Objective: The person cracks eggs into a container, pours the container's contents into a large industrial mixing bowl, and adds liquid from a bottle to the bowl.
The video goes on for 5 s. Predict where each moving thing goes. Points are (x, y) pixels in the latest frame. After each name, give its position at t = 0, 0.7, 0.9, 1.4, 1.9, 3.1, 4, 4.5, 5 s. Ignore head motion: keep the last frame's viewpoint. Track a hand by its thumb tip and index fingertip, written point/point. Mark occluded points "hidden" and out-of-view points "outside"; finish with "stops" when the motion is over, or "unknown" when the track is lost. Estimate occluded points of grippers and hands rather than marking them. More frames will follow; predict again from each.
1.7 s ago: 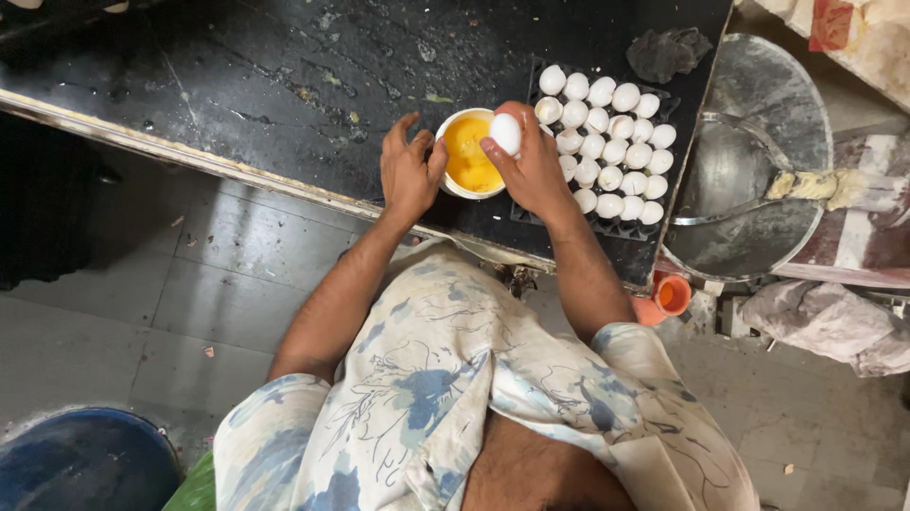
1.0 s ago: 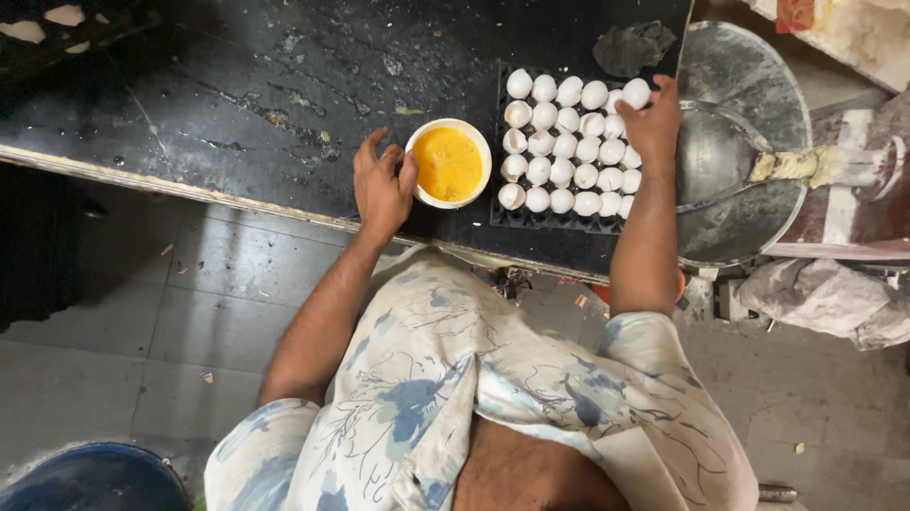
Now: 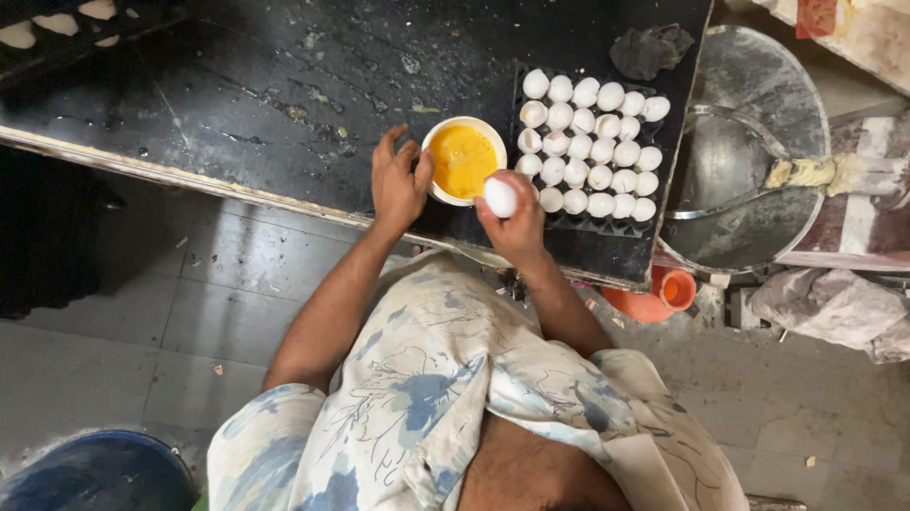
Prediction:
white egg: (499, 197) (477, 148) (485, 142) (585, 130) (652, 135) stops
white egg: (650, 158) (650, 158) (650, 158) (650, 158) (650, 158) (497, 163) (589, 136) (654, 160) (654, 160)
right hand: (482, 194)/(502, 169) (463, 154)/(476, 126) (473, 148)/(484, 122) (575, 137)/(584, 109) (645, 145)/(678, 120) (472, 171)/(495, 145) (562, 143)/(598, 118) (643, 184)/(657, 192) (632, 194)/(657, 169)

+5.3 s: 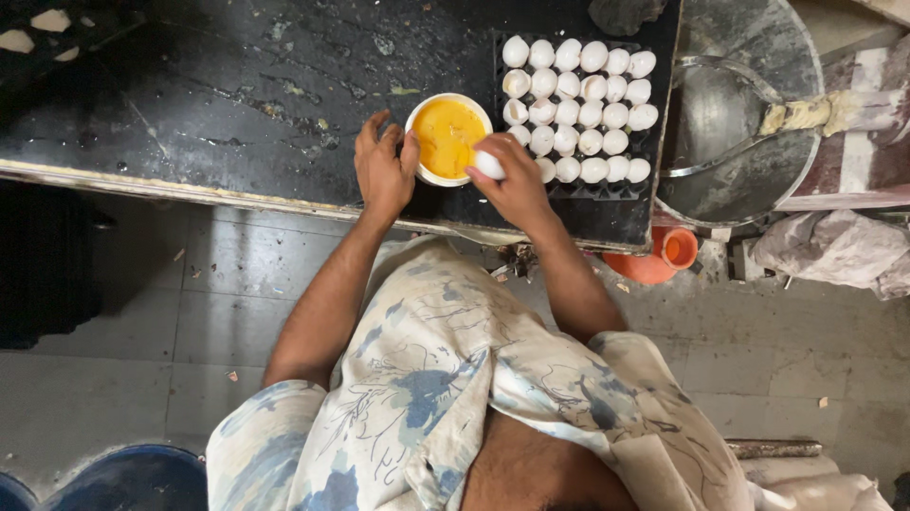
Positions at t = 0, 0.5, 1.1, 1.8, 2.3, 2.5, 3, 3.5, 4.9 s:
white egg: (489, 165) (474, 128) (484, 129) (641, 145) stops
white egg: (638, 170) (638, 170) (638, 170) (637, 173) (623, 158) (500, 177) (470, 128) (547, 125) (635, 169)
right hand: (470, 170)/(479, 147) (448, 136)/(469, 107) (472, 143)/(480, 108) (639, 170)/(644, 177) (602, 165)/(632, 142) (483, 178)/(499, 155) (450, 136)/(471, 106) (522, 134)/(543, 100) (667, 154)/(640, 140)

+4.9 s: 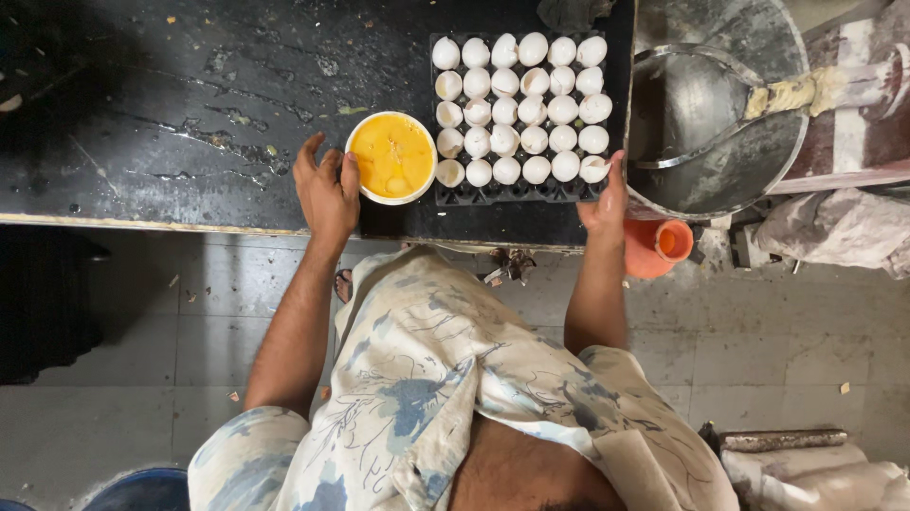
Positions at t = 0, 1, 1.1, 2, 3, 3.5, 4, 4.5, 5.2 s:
white plastic container: (391, 158) (391, 158) (391, 158) (391, 158) (391, 158) (391, 158) (391, 158) (383, 165) (418, 175)
black plastic egg tray: (519, 118) (441, 27) (362, 23) outside outside outside outside stops
left hand: (350, 158)/(341, 154) (256, 138)/(299, 104) (182, 149)/(234, 100) outside outside outside outside (200, 154)/(218, 143) (307, 258)/(313, 252)
right hand: (624, 152)/(598, 139) (581, 77)/(556, 55) (516, 56)/(491, 36) (295, 76)/(310, 52) (437, 147)/(427, 127) (292, 59)/outside outside (379, 140)/(394, 129) (440, 208)/(438, 215)

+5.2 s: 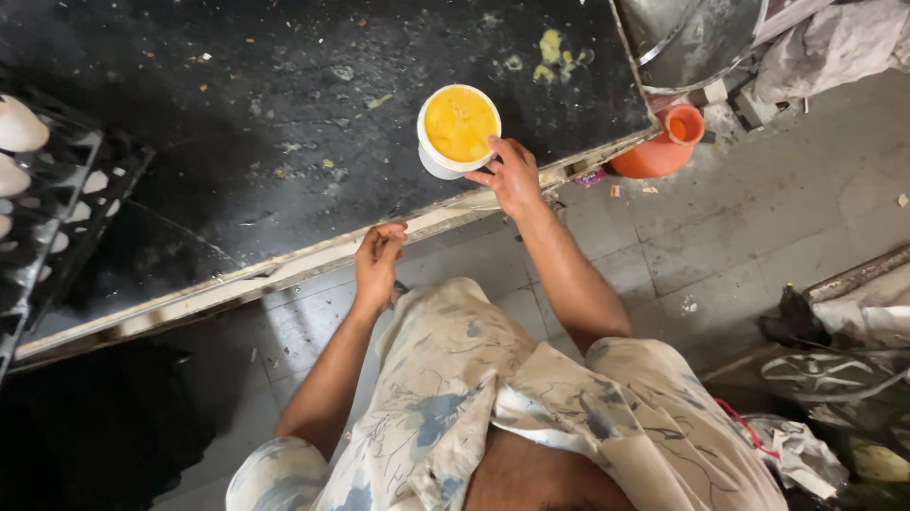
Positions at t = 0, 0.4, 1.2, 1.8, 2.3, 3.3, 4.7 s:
white plastic container: (458, 131) (553, 189) (820, 261) outside outside outside outside
left hand: (400, 236)/(401, 230) (455, 265)/(456, 263) (574, 244)/(565, 253) (779, 193)/(766, 189) (871, 171)/(859, 173) outside outside
right hand: (496, 142)/(497, 150) (588, 202)/(585, 202) (843, 292)/(836, 292) outside outside outside outside

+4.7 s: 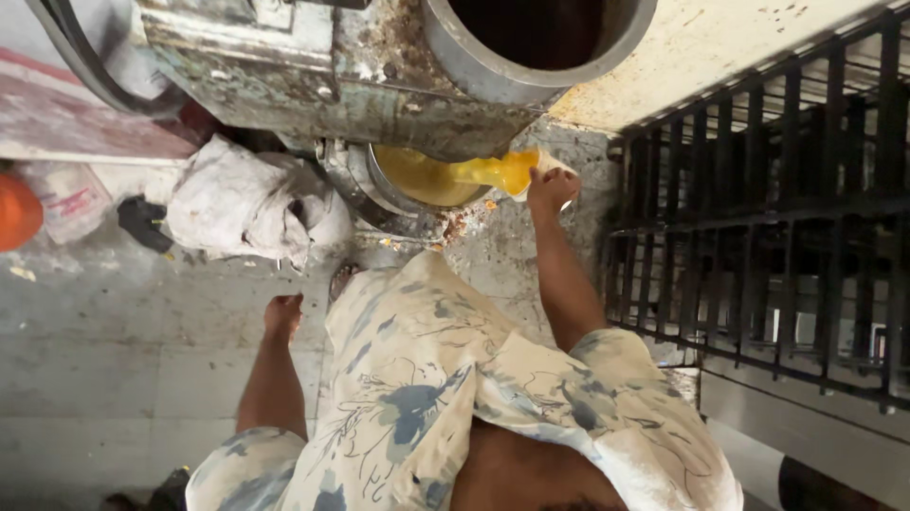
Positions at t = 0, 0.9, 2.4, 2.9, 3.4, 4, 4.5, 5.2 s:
white plastic container: (537, 173) (498, 205) outside outside outside outside outside outside
left hand: (308, 283)/(304, 291) (330, 297)/(324, 292) outside outside outside outside unknown
right hand: (532, 164)/(549, 172) (514, 183)/(520, 186) outside outside outside outside outside outside

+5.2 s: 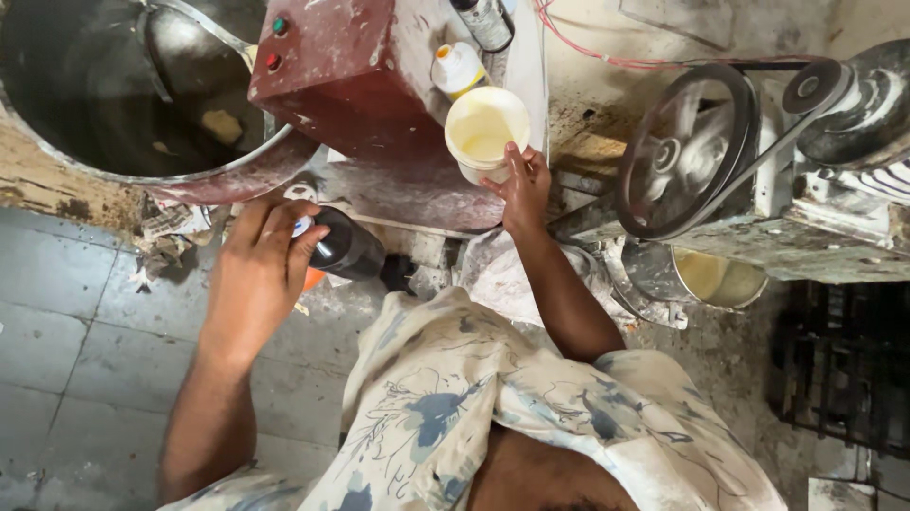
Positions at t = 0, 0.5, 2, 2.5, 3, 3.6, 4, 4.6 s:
white plastic container: (486, 133) (484, 106) hidden (485, 90) stops
dark bottle with yellow label: (338, 244) (366, 257) (481, 188) (519, 215) (531, 210) (517, 236) (574, 279) (623, 415)
left hand: (321, 228)/(311, 211) (356, 246)/(350, 227) (522, 115)/(502, 103) (587, 124)/(596, 146) (623, 118)/(648, 107) (656, 147)/(645, 136) (738, 225)/(722, 203) (721, 420)/(734, 405)
right hand: (515, 145)/(516, 154) (516, 113)/(519, 127) (479, 245)/(458, 180) (551, 259)/(467, 203) (566, 260)/(470, 197) (502, 287)/(476, 211) (529, 298)/(547, 258) (585, 430)/(597, 390)

